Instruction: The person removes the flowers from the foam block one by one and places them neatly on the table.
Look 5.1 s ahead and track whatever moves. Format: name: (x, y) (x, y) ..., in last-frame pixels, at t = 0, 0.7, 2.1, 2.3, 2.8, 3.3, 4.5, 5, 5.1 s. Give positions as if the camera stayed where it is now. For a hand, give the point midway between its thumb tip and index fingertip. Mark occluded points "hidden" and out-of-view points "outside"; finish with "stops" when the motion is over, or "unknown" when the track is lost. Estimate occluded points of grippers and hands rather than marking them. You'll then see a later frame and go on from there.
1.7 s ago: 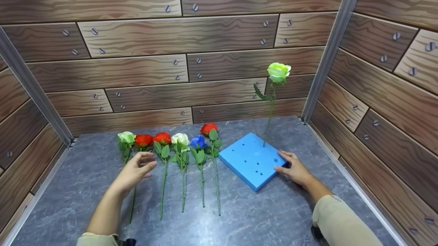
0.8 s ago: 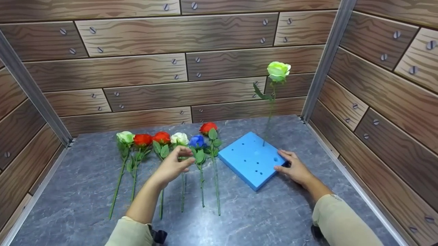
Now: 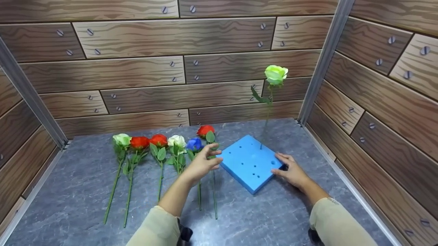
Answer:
left hand: (227, 153) (248, 152) (262, 145) (265, 144) stops

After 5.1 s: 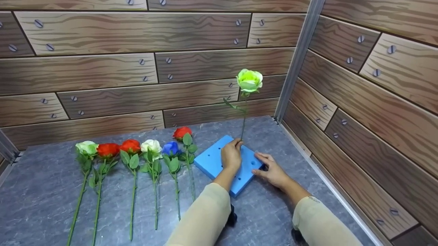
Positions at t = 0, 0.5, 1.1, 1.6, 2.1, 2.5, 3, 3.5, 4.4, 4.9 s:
light green artificial rose: (246, 111) (244, 113) (244, 113) (244, 114) (243, 114) (243, 114) (241, 107) (233, 104) (227, 103) (221, 103)

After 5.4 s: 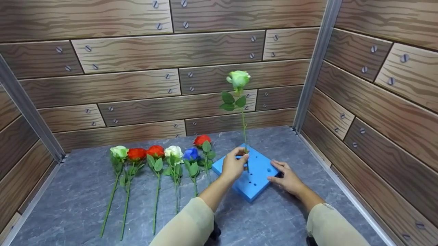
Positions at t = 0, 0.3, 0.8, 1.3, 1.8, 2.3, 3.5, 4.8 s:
light green artificial rose: (243, 112) (239, 115) (232, 119) (229, 124) (217, 128) (201, 133) (171, 140) (135, 149)
left hand: (254, 155) (250, 160) (241, 164) (233, 172) (220, 175) (206, 180) (176, 187) (142, 195)

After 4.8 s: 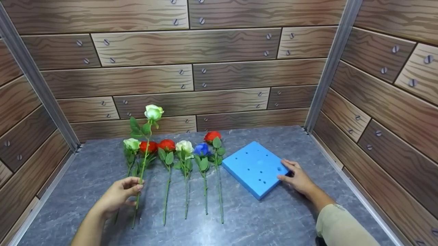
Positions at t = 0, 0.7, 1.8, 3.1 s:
light green artificial rose: (148, 142) (124, 153) (108, 162) (109, 171)
left hand: (154, 186) (133, 190) (113, 197) (106, 208)

